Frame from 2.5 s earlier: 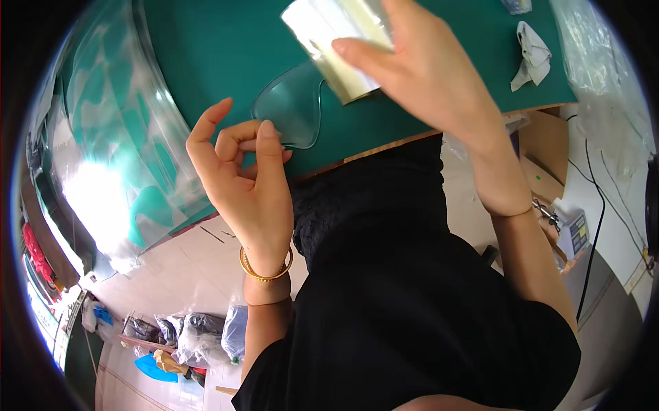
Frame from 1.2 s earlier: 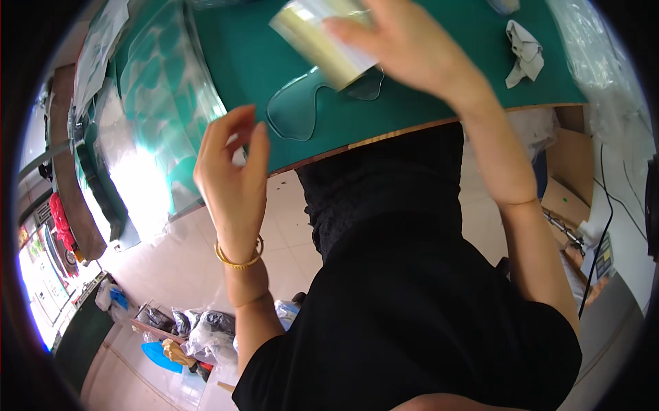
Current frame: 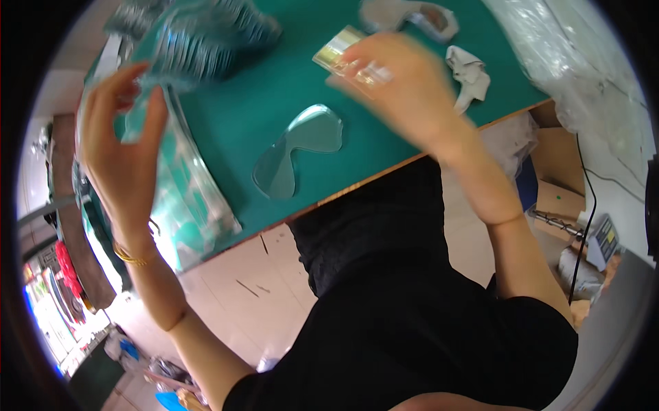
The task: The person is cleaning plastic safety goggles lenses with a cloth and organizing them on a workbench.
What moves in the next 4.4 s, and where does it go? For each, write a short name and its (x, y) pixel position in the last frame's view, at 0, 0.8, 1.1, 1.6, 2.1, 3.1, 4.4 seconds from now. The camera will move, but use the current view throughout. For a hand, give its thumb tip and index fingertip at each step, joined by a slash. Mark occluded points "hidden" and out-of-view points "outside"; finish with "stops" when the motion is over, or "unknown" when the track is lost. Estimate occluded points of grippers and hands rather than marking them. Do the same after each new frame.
white cleaning cloth: (468, 77) (259, 162) (260, 194) (383, 132) (409, 111) (456, 75) (456, 75)
clear goggle lens: (291, 142) (282, 172) (291, 146) (283, 157) stops
large clear plastic sheet: (180, 185) (180, 185) (180, 185) (180, 185) (182, 226) (171, 239) (171, 199)
left hand: (157, 95)/(147, 64) (289, 205)/(251, 177) (289, 207)/(253, 179) (283, 208)/(247, 182) (177, 267)/(163, 268) (188, 276)/(189, 276) (269, 209)/(257, 206)
right hand: (348, 83)/(348, 64) (281, 161)/(270, 161) (283, 193)/(272, 192) (375, 118)/(371, 109) (358, 59)/(345, 51) (138, 154)/(152, 158) (352, 119)/(355, 124)

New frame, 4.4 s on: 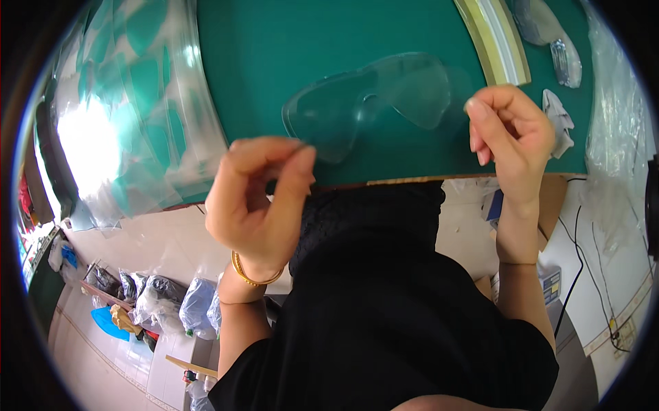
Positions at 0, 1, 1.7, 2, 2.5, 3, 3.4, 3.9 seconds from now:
shiny gold card: (496, 39) (496, 39) (496, 39) (496, 39) (496, 39) (501, 77) (494, 91) (403, 73)
goggle-shaped tinted film: (386, 118) (397, 143) (372, 102) (371, 97) (368, 100) (363, 88) (367, 88) (340, 106)
left hand: (304, 157)/(290, 149) (300, 173)/(270, 149) (296, 134)/(257, 97) (299, 133)/(260, 96) (295, 131)/(262, 100) (294, 117)/(262, 87) (296, 114)/(265, 86) (303, 112)/(273, 83)
right hand: (473, 101)/(469, 107) (484, 118)/(489, 126) (455, 95)/(461, 110) unknown

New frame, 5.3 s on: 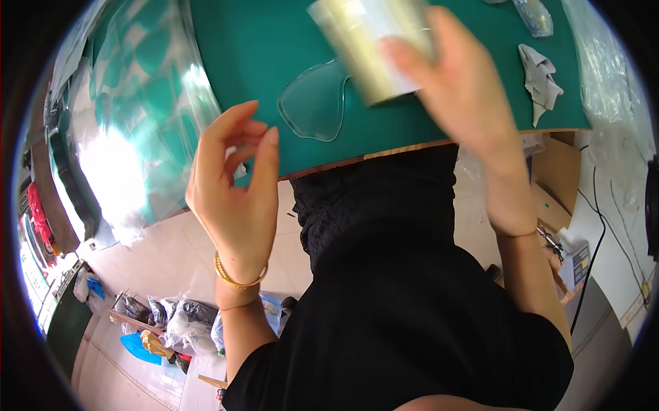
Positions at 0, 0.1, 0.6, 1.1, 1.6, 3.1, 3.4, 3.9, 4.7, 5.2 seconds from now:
shiny gold card: (376, 43) (461, 26) (453, 24) stops
white cleaning cloth: (541, 82) (541, 82) (541, 82) (541, 82) (528, 79) (433, 85) (537, 84) (539, 79) (541, 70) (541, 70)
clear goggle lens: (335, 84) (335, 84) (317, 9) hidden hidden hidden hidden hidden hidden hidden
clear goggle lens: hidden hidden outside (405, 41) (351, 83) (357, 78) (353, 88) stops
goggle-shaped tinted film: (335, 84) (335, 84) (317, 9) hidden hidden hidden hidden hidden hidden hidden
large clear plastic sheet: (144, 123) (144, 123) (144, 123) (144, 123) (144, 123) (144, 123) (144, 123) (144, 123) (153, 145) (155, 148)
left hand: (270, 139)/(247, 104) (295, 116)/(273, 77) (297, 50)/(288, 9) unknown
right hand: (385, 44)/(400, 35) (472, 25)/(462, 22) outside (426, 50)/(431, 22) (526, 60)/(524, 43) (427, 78)/(428, 69) (532, 72)/(538, 65) outside (125, 173)/(114, 152) (48, 130)/(56, 108)

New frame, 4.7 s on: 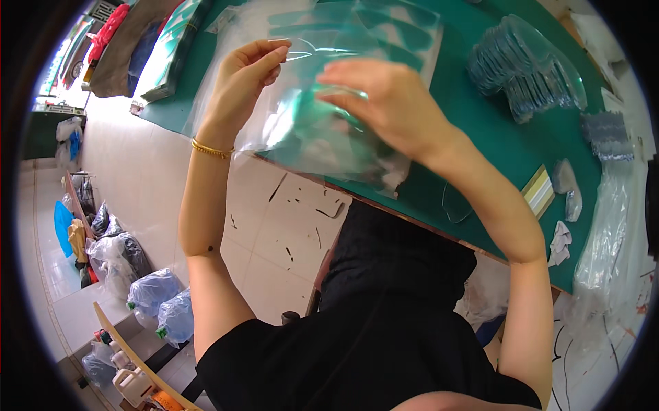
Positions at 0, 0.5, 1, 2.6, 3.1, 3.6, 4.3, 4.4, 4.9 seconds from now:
shiny gold card: (537, 192) (537, 192) (537, 192) (537, 192) (537, 192) (537, 192) (551, 219) (526, 215) (534, 226)
goggle-shaped tinted film: hidden (346, 37) hidden (470, 205) (469, 204) (469, 202) (477, 197) stops
large clear plastic sheet: (324, 108) (334, 114) (355, 116) (387, 105) stops
left hand: (283, 51)/(292, 48) (313, 64)/(319, 47) (316, 45)/(332, 28) (437, 200)/(438, 166) unknown
right hand: (328, 104)/(330, 80) (363, 1)/(372, 2) unknown

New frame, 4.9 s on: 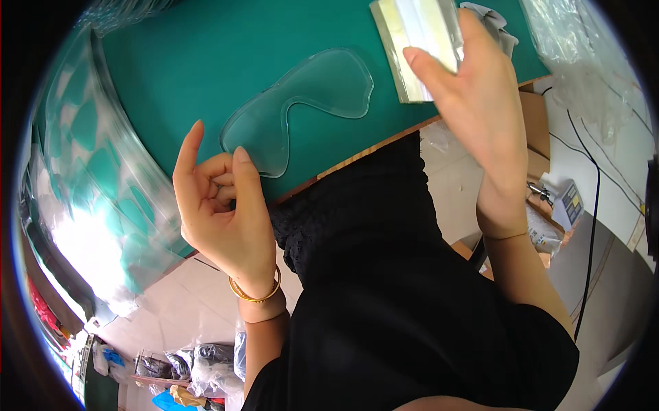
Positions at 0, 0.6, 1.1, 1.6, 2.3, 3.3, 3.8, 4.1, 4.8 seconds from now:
shiny gold card: (420, 46) (296, 82) (286, 87) (284, 90) (230, 125) (389, 12) stops
white cleaning cloth: (494, 26) (494, 26) (494, 26) (494, 26) (494, 26) (494, 26) (494, 26) (476, 20) (240, 176)
clear goggle lens: hidden hidden hidden hidden hidden outside (282, 84) (266, 99) (272, 102)
goggle-shaped tinted film: (289, 98) (264, 129) (257, 137) (254, 138) (300, 81) hidden hidden hidden hidden
left hand: (240, 154)/(201, 128) (247, 150)/(204, 123) (246, 151)/(176, 131) (245, 153)/(165, 132) (233, 193)/(184, 157) unknown
right hand: (417, 47)/(443, 30) (300, 101)/(335, 77) (293, 104)/(329, 82) (291, 107)/(328, 85) (251, 143)/(277, 114) outside (326, 59)/(320, 29) (472, 16)/outside (267, 155)/(254, 152)

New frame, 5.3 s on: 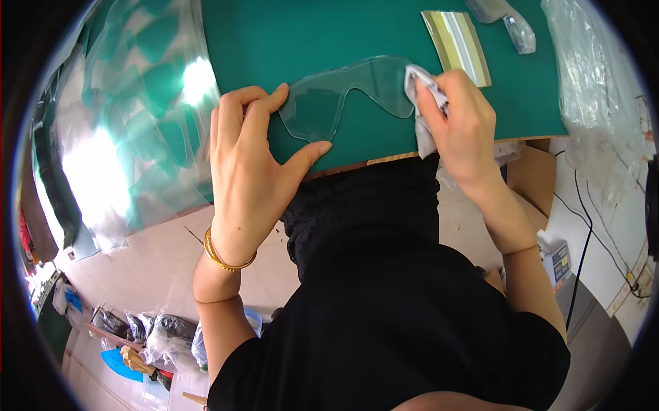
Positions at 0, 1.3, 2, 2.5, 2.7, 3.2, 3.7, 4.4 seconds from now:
white cleaning cloth: (425, 103) (526, 92) stops
goggle-shaped tinted film: hidden hidden hidden hidden hidden (411, 172) (357, 94) (354, 95)
large clear plastic sheet: (134, 134) (154, 128) (144, 130) (146, 164) (175, 148) (140, 125) stops
left hand: (311, 146)/(281, 93) (79, 114)/(81, 105) (56, 152)/(54, 143) unknown
right hand: (418, 86)/(433, 91) (69, 108)/(61, 91) unknown

